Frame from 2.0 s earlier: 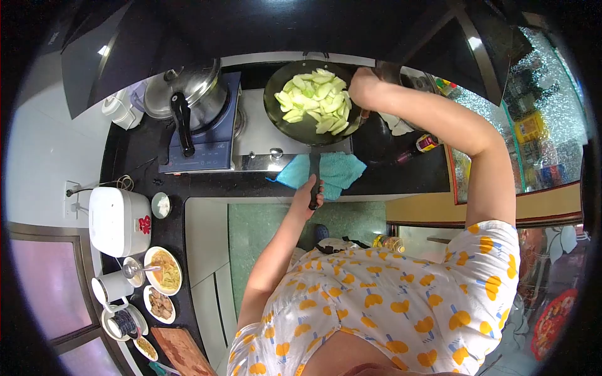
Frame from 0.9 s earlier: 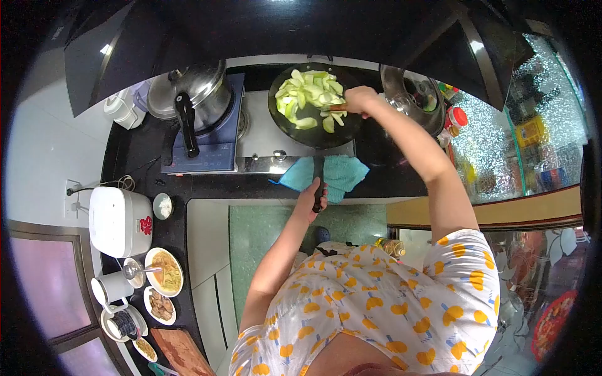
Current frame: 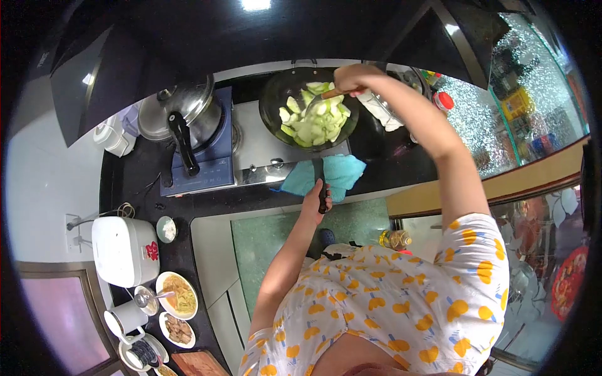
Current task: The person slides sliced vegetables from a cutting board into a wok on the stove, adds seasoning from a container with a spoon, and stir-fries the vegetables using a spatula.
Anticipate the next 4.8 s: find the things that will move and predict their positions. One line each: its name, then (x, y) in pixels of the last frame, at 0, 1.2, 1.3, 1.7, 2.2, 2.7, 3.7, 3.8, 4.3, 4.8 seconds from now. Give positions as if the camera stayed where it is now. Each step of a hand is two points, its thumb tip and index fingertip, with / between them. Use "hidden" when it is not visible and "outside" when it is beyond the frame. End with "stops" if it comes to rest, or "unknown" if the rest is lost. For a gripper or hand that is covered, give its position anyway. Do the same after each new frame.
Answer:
metal spatula with wooden handle: (324, 96) (344, 139) stops
clear seasoning jar with red label: (439, 107) (439, 107) (439, 107) (443, 106) (465, 106) (473, 142) (375, 217) (382, 230) (379, 202) (373, 184)
red jar lid: (444, 101) (444, 101) (444, 101) (444, 96) (464, 98) (478, 133) (385, 198) (389, 209) (377, 174) (375, 155)
left hand: (319, 180)/(328, 187) (312, 182)/(325, 188) (302, 184)/(320, 188) (339, 210)/(346, 208) (449, 152)/(447, 146) (479, 151)/(470, 120) (396, 233)/(366, 187) (398, 248)/(378, 194) (392, 228)/(365, 172) (396, 201)/(363, 152)
right hand: (337, 92)/(351, 94) (410, 143)/(406, 144) (444, 131)/(439, 136) (445, 102)/(450, 92) (464, 101)/(472, 91) (482, 143)/(483, 115) (386, 221)/(366, 197) (394, 232)/(369, 214) (406, 199)/(354, 128) (402, 181)/(364, 132)

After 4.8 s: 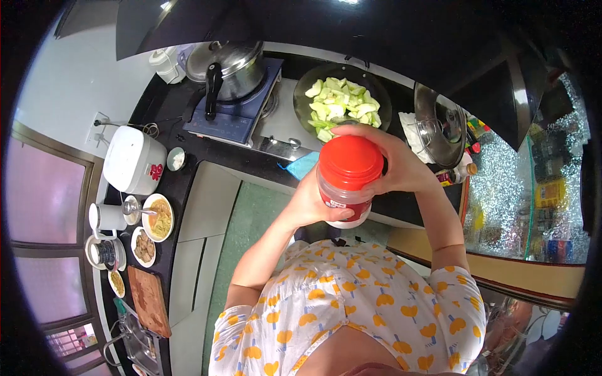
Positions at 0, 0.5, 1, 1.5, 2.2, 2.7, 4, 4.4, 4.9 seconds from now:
clear seasoning jar with red label: (346, 193) (348, 179) (343, 177) (335, 171) (325, 159) (318, 156) (312, 154) (317, 136) (335, 176)
red jar lid: (351, 162) (346, 143) (335, 143) (327, 140) (313, 131) (309, 130) (305, 129) (307, 110) (349, 135)
small white plastic spoon: hidden (352, 173) hidden hidden (340, 144) (359, 97) (368, 80) (331, 117) (350, 162)
left hand: (352, 216)/(346, 156) (352, 209)/(348, 153) (348, 201)/(338, 146) (340, 197)/(331, 144) (332, 186)/(318, 139) (331, 179)/(312, 138) (325, 176)/(310, 138) (328, 157)/(307, 116) (334, 205)/(341, 150)
right hand: (358, 197)/(341, 132) (350, 150)/(348, 150) (349, 172)/(348, 168) (342, 165)/(343, 163) (359, 133)/(361, 141) (374, 94)/(374, 100) (382, 81)/(383, 92) (347, 108)/(348, 112) (361, 125)/(330, 128)

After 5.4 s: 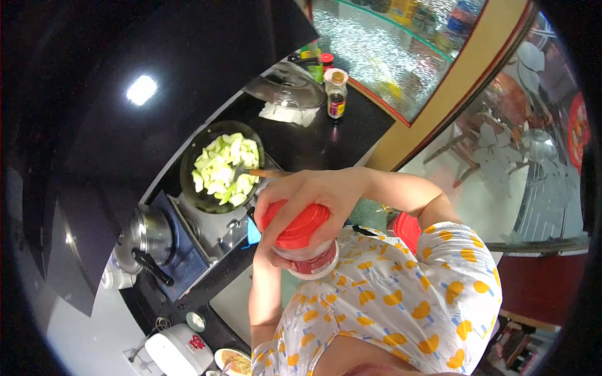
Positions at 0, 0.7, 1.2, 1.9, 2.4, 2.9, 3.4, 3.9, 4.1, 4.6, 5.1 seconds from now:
metal spatula with wooden handle: (264, 173) (264, 173) (264, 173) (258, 173) (248, 185) (229, 181) (237, 169) (221, 166) (235, 188) (219, 173) (203, 157)
sliced green vegetables: (227, 168) (227, 168) (227, 168) (227, 168) (223, 172) (218, 173) (216, 176) (214, 174) (213, 178) (212, 172) (230, 166)
clear seasoning jar with red label: (307, 253) (385, 126) (359, 91) (356, 100) stops
red jar lid: (296, 222) (382, 106) (357, 82) (359, 87) stops
left hand: (305, 251)/(287, 199) (387, 138)/(362, 109) (357, 161)/(342, 152) (277, 234)/(257, 236) (277, 239)/(259, 235) (278, 237)/(261, 233) (262, 227)/(265, 222) stops
right hand: (315, 253)/(273, 246) (378, 118)/(372, 101) (354, 87)/(351, 74) (277, 182)/(274, 180) (261, 183)/(262, 181) (231, 190)/(225, 171) (235, 174)/(230, 153) (221, 159)/(222, 152) (232, 180)/(232, 169) (220, 162)/(234, 154) (199, 161)/(201, 153)

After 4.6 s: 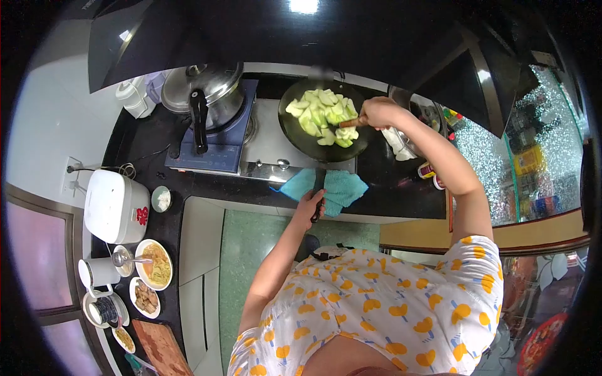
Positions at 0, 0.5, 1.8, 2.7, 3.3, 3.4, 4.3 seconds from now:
metal spatula with wooden handle: (346, 124) (334, 99) (356, 119) (342, 118) (336, 129) (342, 122) (346, 109)
sliced green vegetables: (323, 115) (329, 125) (322, 117) (313, 117) (313, 118) (314, 116) (330, 127)
right hand: (361, 120)/(374, 127) (333, 98)/(338, 96) (371, 118)/(372, 119) (360, 121)/(360, 120) (340, 133)/(352, 130) (353, 125)/(366, 125) (342, 112)/(366, 109)

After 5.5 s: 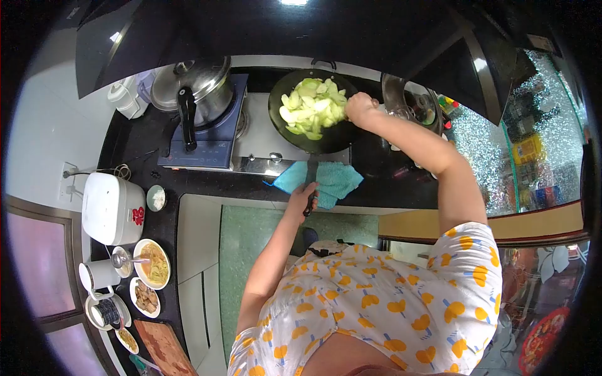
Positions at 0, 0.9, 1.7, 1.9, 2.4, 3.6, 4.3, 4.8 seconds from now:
metal spatula with wooden handle: hidden (339, 89) (319, 95) (352, 105) (338, 108) hidden (339, 137) (356, 114)
sliced green vegetables: (313, 106) (307, 107) (311, 122) (313, 122) (307, 108) (315, 116) (312, 117) (314, 109)
right hand: (361, 113)/(360, 112) (356, 88)/(356, 88) (335, 92)/(331, 88) (380, 105)/(369, 101) (357, 108)/(355, 105) (307, 93)/(311, 92) (342, 133)/(344, 127) (363, 108)/(365, 102)

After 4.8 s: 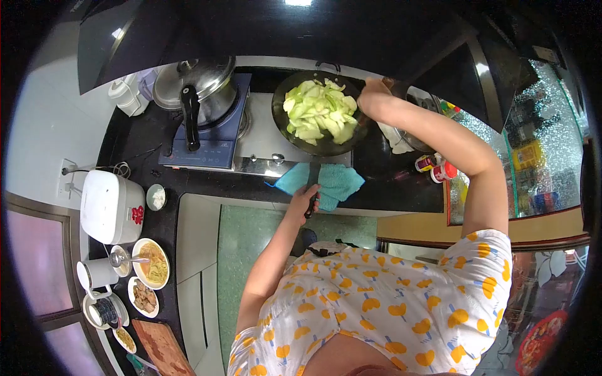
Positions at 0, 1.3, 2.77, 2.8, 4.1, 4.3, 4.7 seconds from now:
metal spatula with wooden handle: (360, 118) (327, 94) (339, 107) (343, 109) (348, 107) (336, 121) (352, 127)
left hand: (316, 186)/(318, 187) (316, 186)/(319, 187) (315, 186)/(319, 188) (315, 186)/(319, 188) (315, 186)/(318, 188) (315, 186)/(317, 188) (295, 200)/(292, 191)
right hand: (368, 112)/(370, 106) (345, 98)/(342, 93) (356, 106)/(354, 106) (359, 106)/(359, 107) (357, 112)/(356, 108) (349, 127)/(347, 121) (364, 130)/(360, 123)

